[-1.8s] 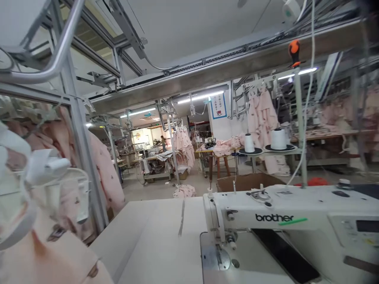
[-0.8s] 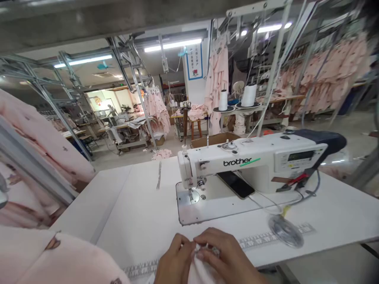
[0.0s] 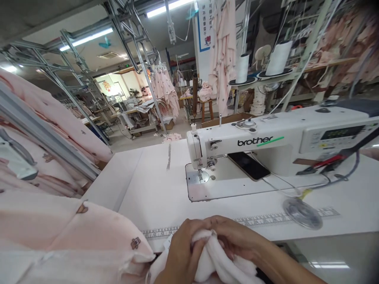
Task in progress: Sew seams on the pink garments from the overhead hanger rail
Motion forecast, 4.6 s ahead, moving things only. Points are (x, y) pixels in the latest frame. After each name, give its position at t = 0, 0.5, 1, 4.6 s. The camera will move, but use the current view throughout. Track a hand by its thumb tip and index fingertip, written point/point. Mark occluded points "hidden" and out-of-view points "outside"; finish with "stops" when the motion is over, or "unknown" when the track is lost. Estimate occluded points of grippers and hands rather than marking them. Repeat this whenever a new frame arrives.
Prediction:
pink fleece garment: (210, 260) (203, 252) (205, 237) (205, 221)
left hand: (202, 237)/(206, 225) (195, 200)/(201, 190) (198, 199)/(204, 191) (195, 173)/(196, 176)
right hand: (204, 232)/(207, 237) (203, 214)/(204, 208) (204, 198)/(203, 207) (206, 172)/(209, 178)

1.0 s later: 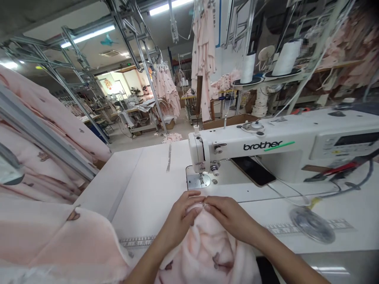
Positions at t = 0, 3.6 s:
pink fleece garment: (207, 251) (206, 228)
left hand: (200, 206)/(207, 198) (196, 176)/(197, 179)
right hand: (206, 205)/(205, 215) (208, 176)/(211, 182)

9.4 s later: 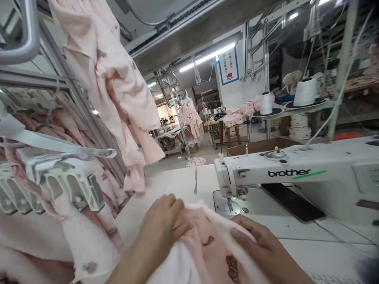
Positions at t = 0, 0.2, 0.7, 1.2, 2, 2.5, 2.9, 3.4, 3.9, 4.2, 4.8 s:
pink fleece garment: (201, 252) (236, 267) outside outside outside (242, 278) (242, 274) (243, 272) (244, 277) (242, 278) (242, 274)
left hand: (185, 223)/(184, 212) (231, 242)/(229, 246) (230, 236)/(234, 240) (233, 252)/(236, 229) (224, 236)/(222, 223) (231, 216)/(233, 217) (225, 206)/(228, 209) (226, 203)/(229, 205) (225, 202)/(227, 204) (224, 201)/(226, 204) (223, 200)/(227, 200)
right hand: (229, 227)/(230, 238) (260, 244)/(261, 261) (246, 242)/(238, 230) (245, 244)/(247, 250) (242, 252)/(243, 252) (240, 216)/(243, 224) (239, 210)/(239, 211) (240, 206)/(244, 210) (242, 205)/(244, 208) stops

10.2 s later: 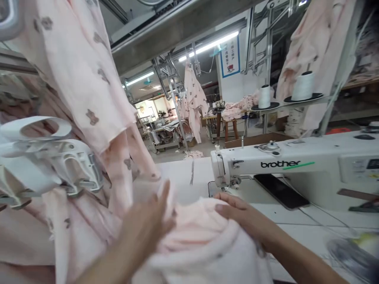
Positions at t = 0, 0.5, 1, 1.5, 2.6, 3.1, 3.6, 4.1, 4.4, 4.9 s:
pink fleece garment: (198, 245) (214, 261) (212, 267) (213, 265) (223, 254) (224, 250) (224, 238) (223, 239) (228, 248) (226, 259)
left hand: (166, 211)/(162, 179) (234, 233)/(232, 236) (228, 240)/(232, 225) (224, 238)/(225, 219) (221, 198)/(224, 199) (220, 195)/(223, 196) (218, 194)/(222, 196) (218, 193)/(221, 196) (219, 191)/(221, 193) (219, 191)/(221, 189)
right hand: (216, 207)/(214, 208) (245, 236)/(241, 242) (241, 233)/(241, 237) (228, 231)/(231, 242) (231, 199)/(233, 202) (232, 196)/(235, 200) (233, 195)/(237, 200) (232, 193)/(235, 200) (232, 193)/(235, 199) (233, 193)/(233, 197)

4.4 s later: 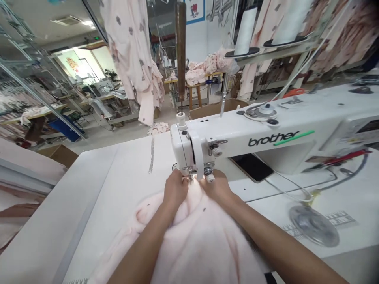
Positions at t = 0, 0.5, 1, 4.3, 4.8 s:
pink fleece garment: (195, 237) (195, 251) (196, 241) hidden hidden
right hand: (199, 176)/(202, 182) (200, 176)/(200, 179) (206, 172)/(203, 173) unknown

